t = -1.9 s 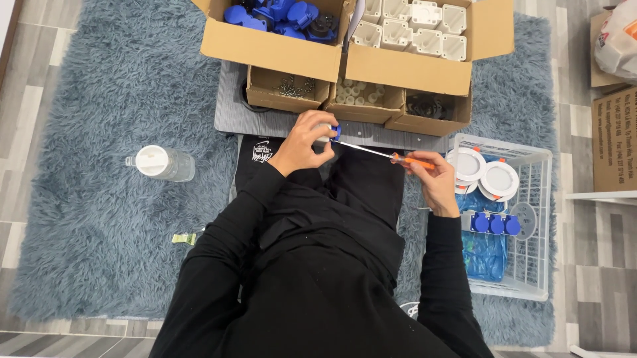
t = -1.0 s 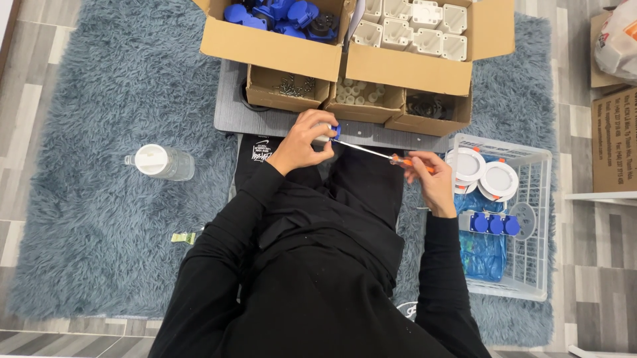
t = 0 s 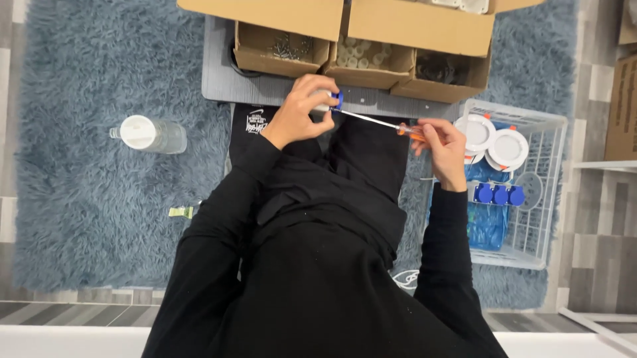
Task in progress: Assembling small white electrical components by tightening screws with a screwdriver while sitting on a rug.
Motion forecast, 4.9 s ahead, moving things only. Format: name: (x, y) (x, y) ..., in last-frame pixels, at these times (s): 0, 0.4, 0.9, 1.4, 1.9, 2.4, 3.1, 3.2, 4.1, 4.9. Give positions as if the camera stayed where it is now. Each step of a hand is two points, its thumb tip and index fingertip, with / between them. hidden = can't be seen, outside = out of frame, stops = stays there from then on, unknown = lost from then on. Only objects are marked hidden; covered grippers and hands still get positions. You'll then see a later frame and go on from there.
orange-handled screwdriver: (398, 127) (398, 124) (396, 124) (396, 122) (405, 123) (409, 128) (408, 116) (409, 118) (401, 126) (400, 123)
left hand: (330, 111)/(334, 106) (329, 111)/(333, 106) (330, 110)/(337, 102) (329, 107)/(337, 101) (338, 100)/(343, 93) (304, 52)/(308, 50) (335, 106)/(337, 74) (334, 108)/(337, 76) (332, 109)/(336, 101) (332, 106)/(337, 100)
right hand: (429, 125)/(422, 119) (421, 129)/(422, 119) (426, 118)/(415, 122) (426, 119)/(413, 115) (431, 125)/(424, 119) (436, 130)/(428, 123) (437, 129)/(432, 117) (440, 127)/(436, 115) (437, 128)/(431, 121) (427, 129)/(428, 122)

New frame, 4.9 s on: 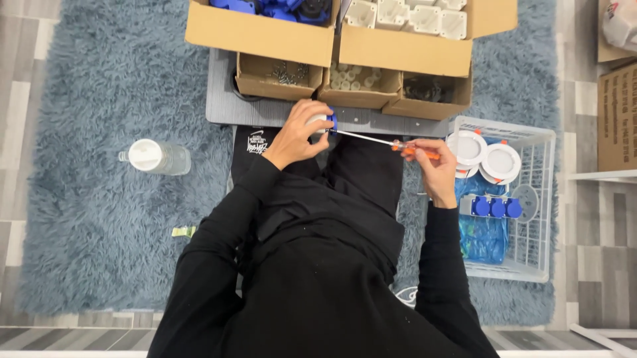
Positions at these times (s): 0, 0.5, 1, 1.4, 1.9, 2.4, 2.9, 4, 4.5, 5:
orange-handled screwdriver: (392, 144) (390, 143) (390, 144) (393, 146) (401, 146) (364, 178) (338, 199) (339, 208) stops
blue socket with flip lid: (332, 122) (331, 120) (332, 120) (332, 119) (333, 110) (334, 118) (330, 118) (325, 109) (338, 164) (329, 151)
left hand: (328, 130)/(332, 125) (326, 128)/(332, 124) (325, 128)/(331, 123) (329, 126)/(331, 121) (337, 124)/(340, 122) (285, 68)/(286, 67) (325, 134)/(338, 111) (324, 129)/(335, 107) (346, 178)/(345, 157) (342, 165)/(331, 145)
right hand: (417, 149)/(418, 142) (408, 150)/(411, 141) (412, 143)/(408, 139) (415, 147)/(411, 143) (426, 148)/(422, 145) (389, 174)/(384, 171) (354, 208)/(349, 195) (350, 219)/(349, 204) (360, 155)/(356, 142) (393, 131)/(386, 133)

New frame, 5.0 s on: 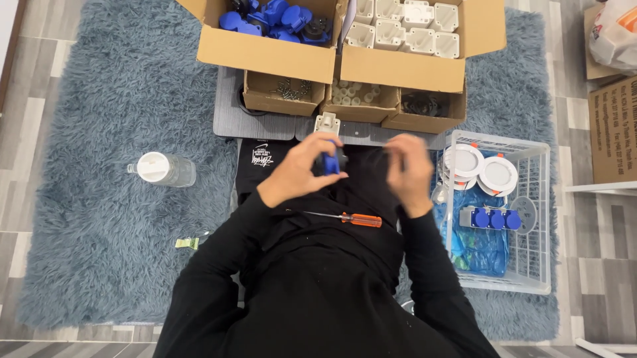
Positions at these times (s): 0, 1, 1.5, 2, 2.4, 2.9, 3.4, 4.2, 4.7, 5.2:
orange-handled screwdriver: (341, 217) (338, 215) (370, 198) (362, 193) (363, 195) (359, 197) (352, 203) stops
blue socket with flip lid: (331, 162) (301, 156) (295, 162) (299, 167) (295, 166) (297, 168) (296, 166) stops
left hand: (344, 176)/(333, 156) (289, 149)/(302, 137) (278, 150)/(302, 152) (303, 157)/(310, 155) (314, 159)/(309, 158) (313, 159)/(307, 166) (312, 157)/(306, 165) (306, 151)/(302, 161) stops
right hand: (392, 143)/(385, 145) (354, 226)/(355, 214) (377, 211)/(378, 201) (370, 205)/(373, 193) (372, 206)/(373, 196) (366, 210)/(365, 199) (358, 214)/(356, 207) (355, 211)/(355, 199) (355, 212)/(356, 199) (352, 213)/(351, 206)

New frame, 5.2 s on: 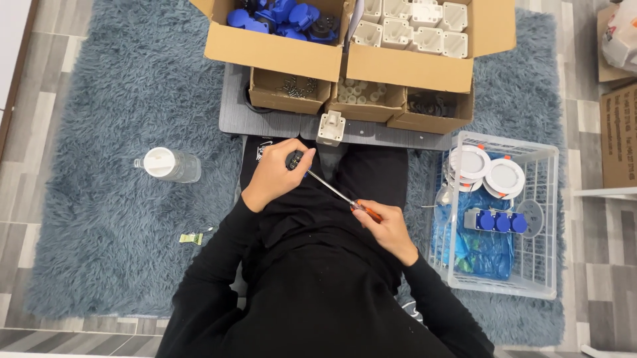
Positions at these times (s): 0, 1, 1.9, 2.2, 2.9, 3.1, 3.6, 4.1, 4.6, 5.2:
blue socket with flip lid: (296, 161) (293, 162) (298, 164) (296, 164) (293, 164) (290, 164) (289, 164) (288, 163) (289, 162) (276, 150)
left hand: (314, 149)/(306, 163) (311, 153)/(304, 162) (315, 155)/(306, 164) (314, 156)/(304, 167) (310, 154)/(303, 164) (309, 154)/(301, 165) (308, 153)/(299, 166) (306, 151)/(298, 165) (306, 151)/(298, 165) (296, 147)/(287, 143)

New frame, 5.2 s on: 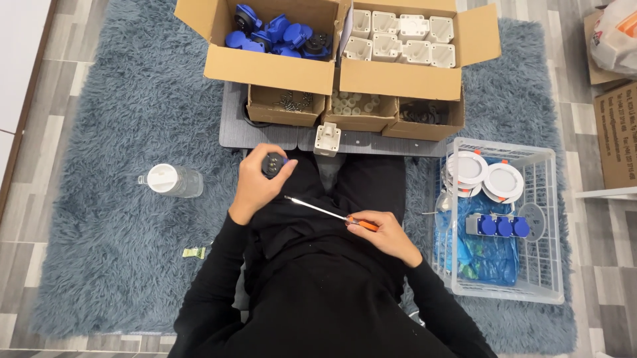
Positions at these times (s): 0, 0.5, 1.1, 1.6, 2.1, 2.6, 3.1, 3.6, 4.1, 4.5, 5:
blue socket with flip lid: (274, 165) (302, 181) (334, 202) (333, 206) (330, 210) (334, 211) (330, 215) (333, 215) (326, 213) (328, 217) (334, 211)
left hand: (293, 161)/(285, 158) (308, 175)/(315, 171) (328, 185)/(347, 191) (323, 184)/(340, 204) (326, 186)/(340, 213) (331, 189)/(342, 201) (323, 190)/(342, 218) (326, 192)/(345, 203) (323, 192)/(342, 211) (324, 193)/(344, 219) (329, 198)/(350, 191)
right hand: (350, 228)/(348, 221) (348, 228)/(349, 217) (321, 212)/(330, 181) (360, 194)/(342, 193) (349, 208)/(340, 202) (322, 228)/(331, 194) (360, 198)/(339, 202) (324, 231)/(330, 198) (339, 225)/(335, 199) (350, 217)/(337, 206) (321, 219)/(333, 192)

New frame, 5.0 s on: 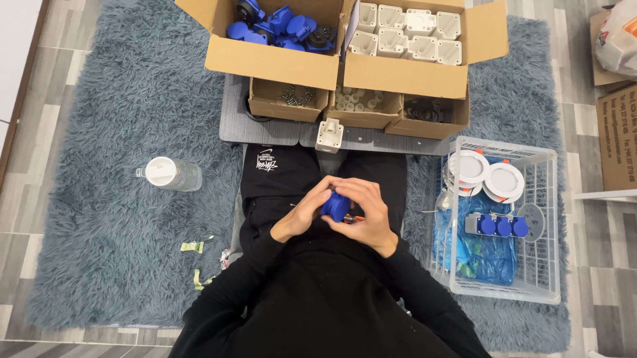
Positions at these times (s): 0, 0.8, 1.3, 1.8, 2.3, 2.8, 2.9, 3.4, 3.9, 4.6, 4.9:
blue socket with flip lid: (335, 206) (329, 172) (303, 60) hidden hidden hidden hidden hidden hidden hidden hidden
left hand: (330, 193)/(352, 186) (344, 191)/(344, 160) (314, 78)/(317, 61) (295, 66)/(290, 77) (336, 158)/(318, 131) (349, 159)/(330, 129) (349, 157)/(330, 129) (348, 156)/(340, 126) stops
right hand: (321, 214)/(335, 187) (343, 199)/(362, 174) (371, 181)/(377, 161) (359, 158)/(363, 145) (359, 155)/(361, 146) (354, 144)/(355, 142) (359, 139)/(358, 137) (361, 136)/(360, 132) (347, 136)/(343, 134) (343, 131)/(338, 129) (344, 130)/(339, 129)

